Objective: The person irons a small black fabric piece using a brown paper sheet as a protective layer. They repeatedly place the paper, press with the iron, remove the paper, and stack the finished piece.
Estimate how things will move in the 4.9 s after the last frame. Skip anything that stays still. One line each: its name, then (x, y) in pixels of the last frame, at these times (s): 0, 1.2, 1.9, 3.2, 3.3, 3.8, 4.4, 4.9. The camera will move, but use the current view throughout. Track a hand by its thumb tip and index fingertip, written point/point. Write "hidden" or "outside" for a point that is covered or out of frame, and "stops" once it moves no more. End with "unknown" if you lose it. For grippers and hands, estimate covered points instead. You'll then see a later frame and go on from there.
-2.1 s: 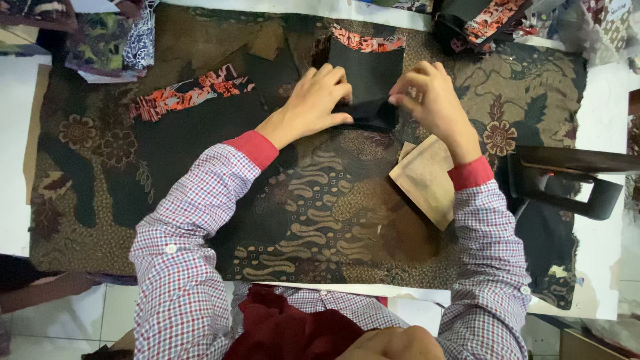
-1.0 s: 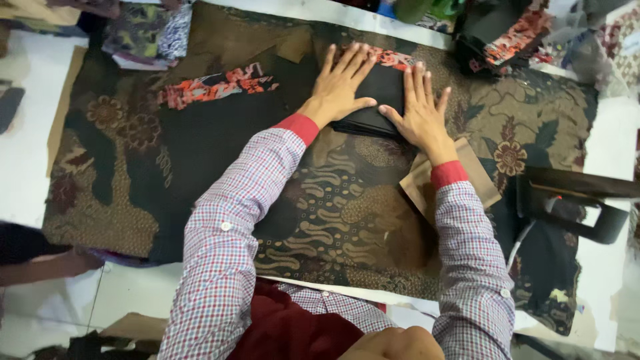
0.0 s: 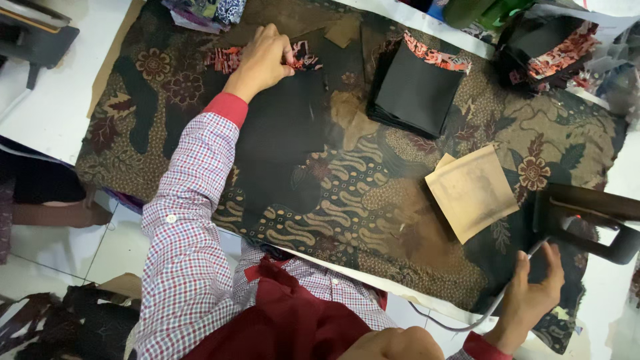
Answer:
black clothes iron: (590, 218) (455, 241) (449, 279) (550, 229) stops
large stained brown paper sheet: (472, 193) (472, 193) (472, 193) (493, 178) (492, 177) (440, 173) (378, 188) (379, 187)
black fabric piece with orange trim: (272, 108) (371, 198) (371, 196) (399, 163) (390, 175) (381, 181) stops
left hand: (291, 72)/(285, 61) (369, 172)/(374, 157) (370, 172)/(375, 157) (383, 215)/(387, 213) (373, 224)/(376, 221) (377, 249)/(371, 238) (346, 213)/(358, 159) (343, 219)/(357, 161)
right hand: (519, 257)/(542, 249) (458, 233)/(485, 241) (453, 265)/(470, 261) (487, 234)/(490, 221) (488, 235)/(492, 220) (448, 238)/(446, 220) (387, 244)/(379, 225) (388, 239)/(388, 222)

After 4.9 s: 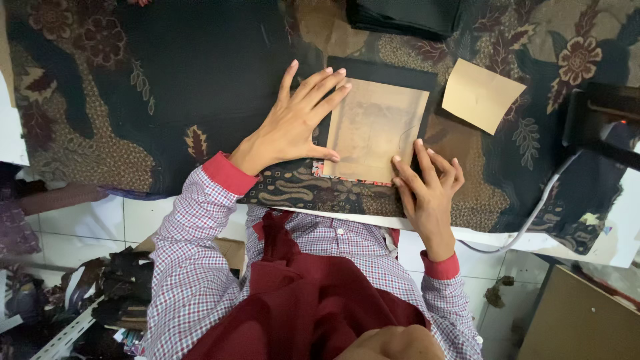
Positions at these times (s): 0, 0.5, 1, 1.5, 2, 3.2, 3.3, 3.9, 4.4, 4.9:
left hand: (339, 163)/(346, 84) (339, 163)/(349, 86) (339, 167)/(349, 88) (340, 162)/(352, 88) (342, 164)/(352, 88) (338, 167)/(349, 91) (337, 167)/(349, 92) (339, 166)/(349, 92) (340, 167)/(351, 92) (355, 173)/(382, 124)
right hand: (395, 178)/(395, 159) (395, 180)/(394, 161) (394, 182)/(392, 165) (399, 181)/(396, 164) (401, 181)/(394, 163) (398, 186)/(392, 168) (399, 184)/(393, 167) (401, 185)/(392, 168) (410, 186)/(397, 166) (407, 180)/(402, 163)

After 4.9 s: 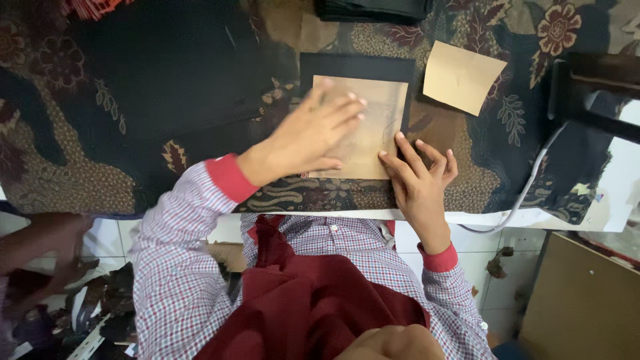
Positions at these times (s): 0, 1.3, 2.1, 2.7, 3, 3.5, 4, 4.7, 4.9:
black clothes iron: (598, 92) (598, 92) (598, 92) (598, 92) (598, 92) (492, 186) (412, 190) (402, 149) (403, 137)
left hand: (337, 168)/(359, 115) (356, 180)/(398, 114) (358, 155)/(383, 118) (399, 164)/(408, 146) (391, 163)/(398, 149) (381, 172)/(397, 155) (392, 165)/(402, 147) (383, 143)/(387, 126) (383, 141)/(387, 121)
right hand: (390, 170)/(383, 154) (390, 177)/(408, 146) (392, 175)/(417, 152) (397, 187)/(407, 176) (574, 141)/(626, 141) (514, 184)/(520, 181) (439, 189)/(452, 194) (432, 143)/(455, 147) (433, 128)/(457, 134)

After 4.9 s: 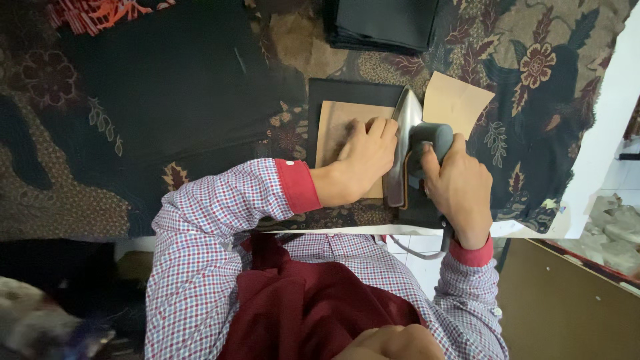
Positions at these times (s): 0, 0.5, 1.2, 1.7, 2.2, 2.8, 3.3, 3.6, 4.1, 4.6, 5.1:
black clothes iron: (416, 158) (415, 185) (418, 155) (417, 186) (421, 193) (506, 200) (574, 103) stops
small tan paper card: (456, 104) (456, 104) (456, 104) (456, 104) (456, 104) (456, 104) (456, 104) (452, 107) (407, 163) (397, 85) (486, 61)
left hand: (376, 156)/(380, 137) (374, 154)/(378, 136) (371, 152)/(377, 132) (369, 150)/(377, 130) (354, 176)/(392, 133) (350, 180)/(395, 143) (351, 182)/(393, 142) (351, 180)/(393, 142) (353, 182)/(395, 137) (349, 175)/(392, 106) (325, 178)/(344, 105)
right hand: (426, 145)/(447, 151) (430, 177)/(449, 182) (427, 146)/(448, 152) (422, 179)/(444, 183) (418, 185)/(440, 187) (512, 197)/(520, 191) (519, 141)/(538, 135) (437, 130)/(457, 95) (414, 184)/(396, 161) (410, 111)/(392, 89) (372, 161)/(370, 128)

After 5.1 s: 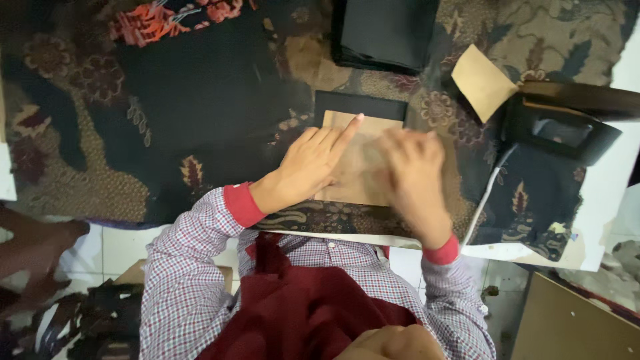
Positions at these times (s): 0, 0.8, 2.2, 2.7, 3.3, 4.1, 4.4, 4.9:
black clothes iron: (564, 120) (564, 120) (518, 161) (374, 233) (351, 210) (354, 176) (355, 167) (361, 147)
large stained brown paper sheet: (358, 158) (360, 158) (364, 161) (363, 159) (366, 154) (371, 137) (371, 137) (335, 173)
black fabric piece with orange trim: (356, 146) (360, 146) (366, 150) (365, 147) (368, 143) (375, 113) (375, 113) (375, 108)
left hand: (335, 185)/(356, 116) (314, 188)/(317, 159) (321, 179)/(331, 148) (327, 184)/(329, 164) (327, 146)/(336, 145) (360, 102)/(359, 99) (333, 89)/(339, 74) (327, 199)/(330, 192)
right hand: (379, 171)/(379, 139) (346, 183)/(347, 147) (536, 170)/(540, 160) (368, 252)/(390, 233) (348, 214)/(372, 202) (346, 172)/(373, 165) (346, 160)/(373, 154) (354, 133)/(383, 128)

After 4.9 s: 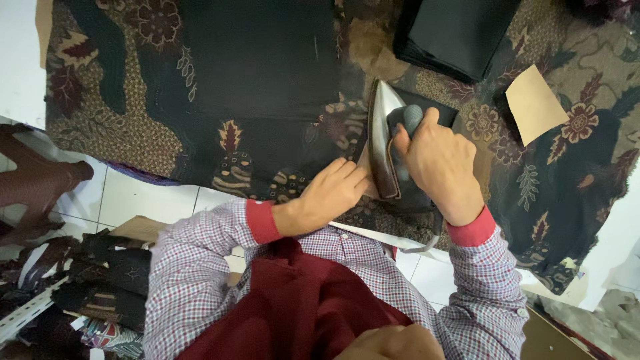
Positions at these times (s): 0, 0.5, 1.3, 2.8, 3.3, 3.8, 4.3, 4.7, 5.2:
black clothes iron: (400, 145) (446, 161) (611, 172) stops
large stained brown paper sheet: (372, 165) (394, 158) (400, 162) (382, 176) (385, 161) (398, 159) (392, 162) stops
small tan paper card: (535, 104) (535, 104) (535, 104) (380, 119) (398, 102) (553, 119) stops
black fabric piece with orange trim: (425, 108) (394, 144) (401, 151) (392, 158) (387, 148) (399, 147) (395, 150) (396, 148) (393, 154)
left hand: (356, 190)/(360, 184) (360, 191)/(364, 179) (362, 187)/(368, 171) (392, 198)/(388, 189) (395, 182)/(392, 173) (417, 155)/(418, 152) (415, 162)/(425, 153) (418, 164)/(431, 151) (417, 162)/(425, 149)
right hand: (399, 129)/(428, 130) (462, 151)/(476, 143) (510, 167)/(530, 156) (394, 140)/(369, 119) (405, 125)/(398, 106) (467, 141)/(473, 136) (446, 124)/(460, 113) (455, 132)/(461, 125) (447, 149)/(464, 134)

